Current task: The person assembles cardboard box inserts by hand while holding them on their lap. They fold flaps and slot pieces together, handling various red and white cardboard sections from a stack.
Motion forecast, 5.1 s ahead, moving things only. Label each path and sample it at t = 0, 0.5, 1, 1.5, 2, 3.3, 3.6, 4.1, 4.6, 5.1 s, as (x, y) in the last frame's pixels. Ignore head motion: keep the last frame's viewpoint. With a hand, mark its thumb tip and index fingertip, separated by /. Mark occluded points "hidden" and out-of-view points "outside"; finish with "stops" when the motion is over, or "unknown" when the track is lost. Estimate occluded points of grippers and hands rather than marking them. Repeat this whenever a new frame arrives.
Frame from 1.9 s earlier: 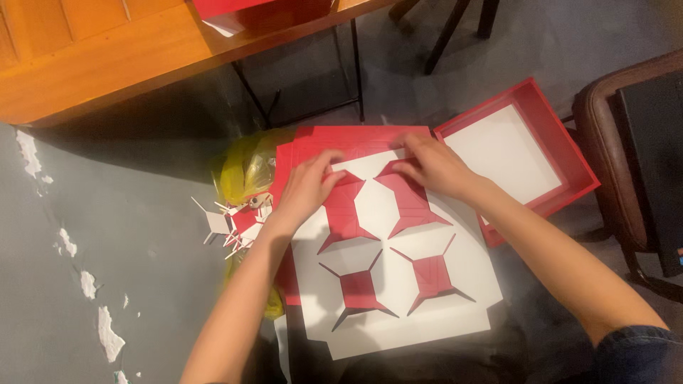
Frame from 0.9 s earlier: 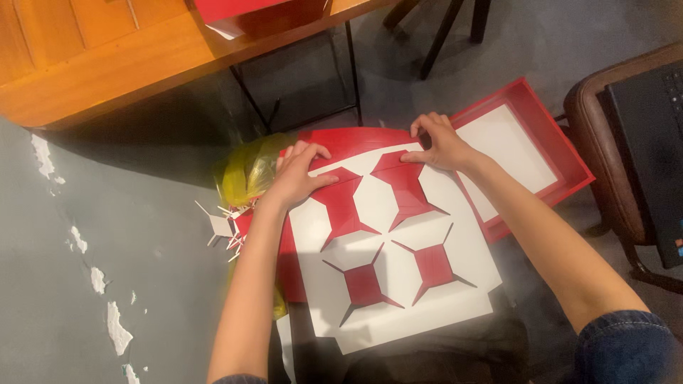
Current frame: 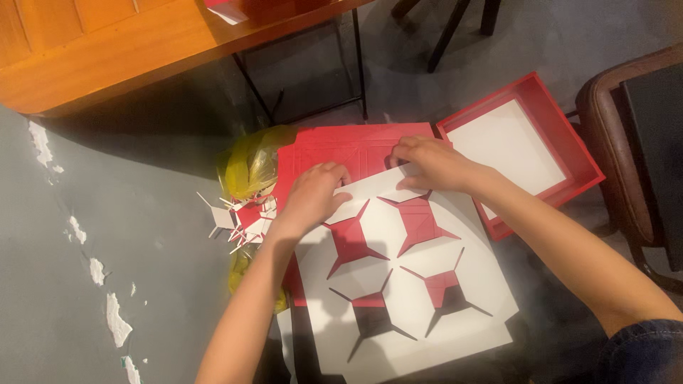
red and white four-pocket cardboard insert: (394, 262) (394, 262) (395, 267) (387, 261) (390, 257) (370, 227) (371, 228) (366, 222) (369, 229) (395, 244)
stack of flat red cardboard sheets: (357, 158) (357, 158) (357, 158) (357, 158) (357, 158) (357, 158) (357, 158) (357, 158) (357, 158) (346, 223)
left hand: (347, 199)/(342, 187) (363, 193)/(347, 181) (339, 224)/(348, 211) (352, 229)/(340, 198) (300, 287)/(298, 286) (330, 193)/(323, 143) (327, 188)/(320, 158) (319, 161)/(318, 159) (293, 154)/(281, 142) (297, 223)/(285, 205)
right hand: (404, 188)/(397, 168) (389, 186)/(397, 172) (418, 207)/(405, 194) (408, 212)/(399, 188) (445, 174)/(441, 169) (394, 183)/(383, 138) (396, 182)/(393, 152) (384, 142)/(383, 131) (391, 154)/(397, 134) (396, 161)/(389, 136)

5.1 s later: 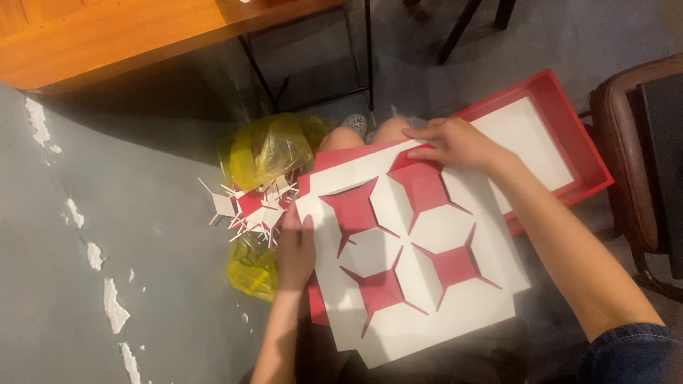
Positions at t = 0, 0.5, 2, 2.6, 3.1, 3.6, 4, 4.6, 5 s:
red and white four-pocket cardboard insert: (406, 240) (399, 233) (399, 235) (396, 241) (398, 236) (398, 233) (400, 227) (392, 247) (403, 236)
stack of flat red cardboard sheets: (368, 219) (359, 208) stops
left hand: (305, 213)/(293, 193) (372, 256)/(363, 217) (359, 266)/(371, 243) (360, 273)/(368, 246) (371, 264)/(373, 247) (372, 234)/(369, 219) (374, 256)/(368, 229) (390, 332)/(382, 301) (376, 315)/(381, 301)
right hand: (413, 154)/(407, 128) (445, 228)/(419, 202) (444, 239)/(421, 204) (436, 252)/(423, 241) (438, 259)/(428, 231) (427, 223)/(433, 208) (448, 249)/(450, 224) (454, 316)/(431, 280) (448, 314)/(434, 284)

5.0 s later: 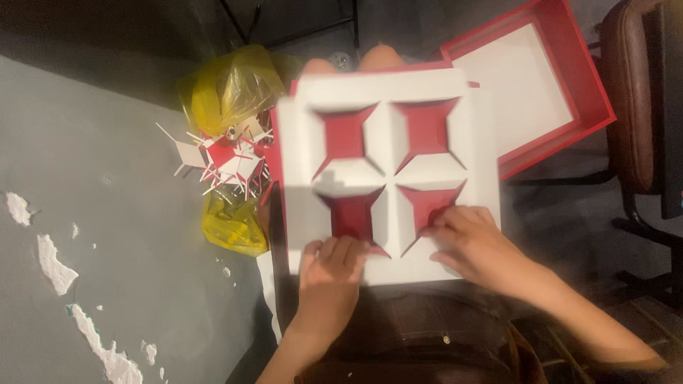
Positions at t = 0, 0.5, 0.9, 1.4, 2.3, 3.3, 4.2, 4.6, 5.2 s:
red and white four-pocket cardboard insert: (391, 179) (397, 152) (401, 134) (394, 146) (388, 162) (369, 159) (369, 171) (364, 174) (371, 128)
left hand: (360, 263)/(366, 248) (360, 251)/(358, 240) (339, 90)/(339, 83) (347, 60)/(345, 49) (348, 76)/(346, 67) (339, 92)/(363, 68) (316, 164)/(293, 110) (347, 287)/(358, 247) (363, 245)/(377, 218)
right hand: (437, 259)/(423, 230) (431, 261)/(427, 244) (476, 78)/(473, 41) (447, 60)/(454, 51) (428, 75)/(424, 65) (409, 87)/(390, 71) (433, 152)/(431, 107) (418, 277)/(405, 242) (423, 231)/(418, 211)

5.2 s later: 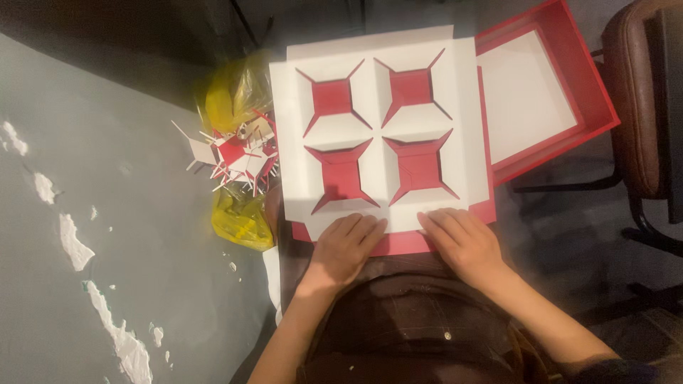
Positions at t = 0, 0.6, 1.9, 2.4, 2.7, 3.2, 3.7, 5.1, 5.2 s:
red and white four-pocket cardboard insert: (378, 133) (376, 131) (387, 131) (384, 125) (388, 127) (438, 115) (682, 200) (536, 107) (529, 113)
left hand: (369, 247)/(383, 221) (363, 231)/(373, 209) (315, 209)/(271, 168) (317, 197)/(283, 160) (314, 191)/(291, 164) (353, 126)/(367, 113) (554, 130)/(630, 116) (485, 70)/(476, 55) (477, 76)/(474, 56)
right hand: (428, 234)/(423, 214) (411, 219)/(411, 206) (454, 198)/(492, 161) (463, 189)/(475, 181) (471, 190)/(479, 188) (496, 210)/(508, 201) outside/(678, 162) (596, 146)/(617, 144) (584, 153)/(604, 151)

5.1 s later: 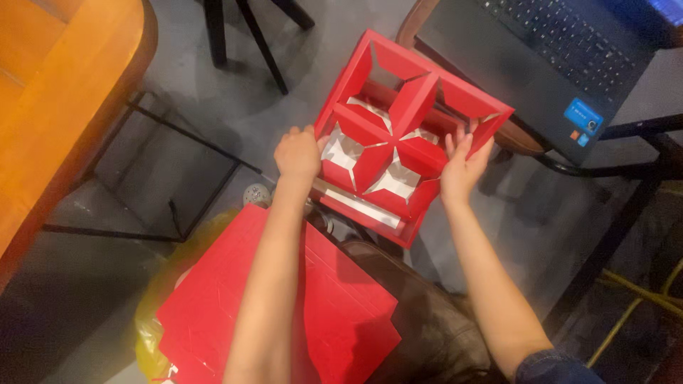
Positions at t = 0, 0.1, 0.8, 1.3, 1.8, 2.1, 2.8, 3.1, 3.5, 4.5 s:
red and white four-pocket cardboard insert: (393, 141) (392, 150) (381, 181) (381, 183) (379, 185) (379, 183) (382, 176) (380, 183) (384, 176) (385, 179)
red box tray with white bottom: (379, 165) (379, 165) (379, 165) (379, 165) (382, 190) (382, 186) (389, 174) (385, 173) (391, 157) (395, 167)
left hand: (328, 143)/(312, 135) (326, 151)/(310, 137) (308, 176)/(305, 165) (313, 176)/(306, 163) (296, 205)/(306, 161) (297, 215)/(310, 165) (328, 171)/(320, 118) (355, 132)/(379, 92) (361, 121)/(376, 98) (361, 105)/(340, 103)
right hand: (469, 138)/(487, 121) (465, 150)/(481, 134) (443, 186)/(476, 169) (437, 190)/(469, 172) (433, 190)/(455, 171) (433, 190)/(457, 171) (442, 163)/(467, 136) (440, 159)/(448, 136) (449, 151)/(452, 135) (451, 164)/(464, 161)

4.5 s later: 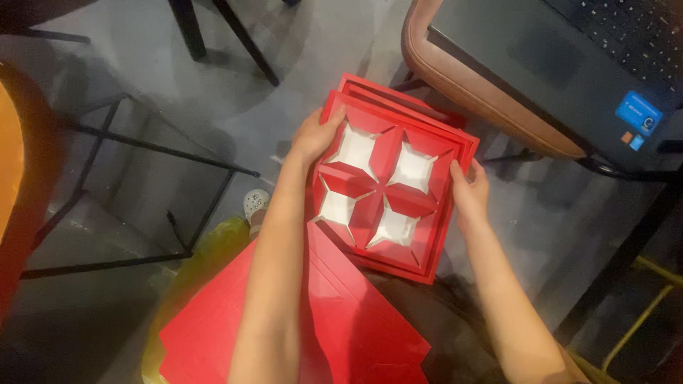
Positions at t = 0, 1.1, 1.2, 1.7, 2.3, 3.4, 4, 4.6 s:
red and white four-pocket cardboard insert: (381, 187) outside outside outside outside outside outside outside
red box tray with white bottom: (384, 187) outside outside outside outside outside outside outside
right hand: (454, 164)/(470, 156) outside unknown

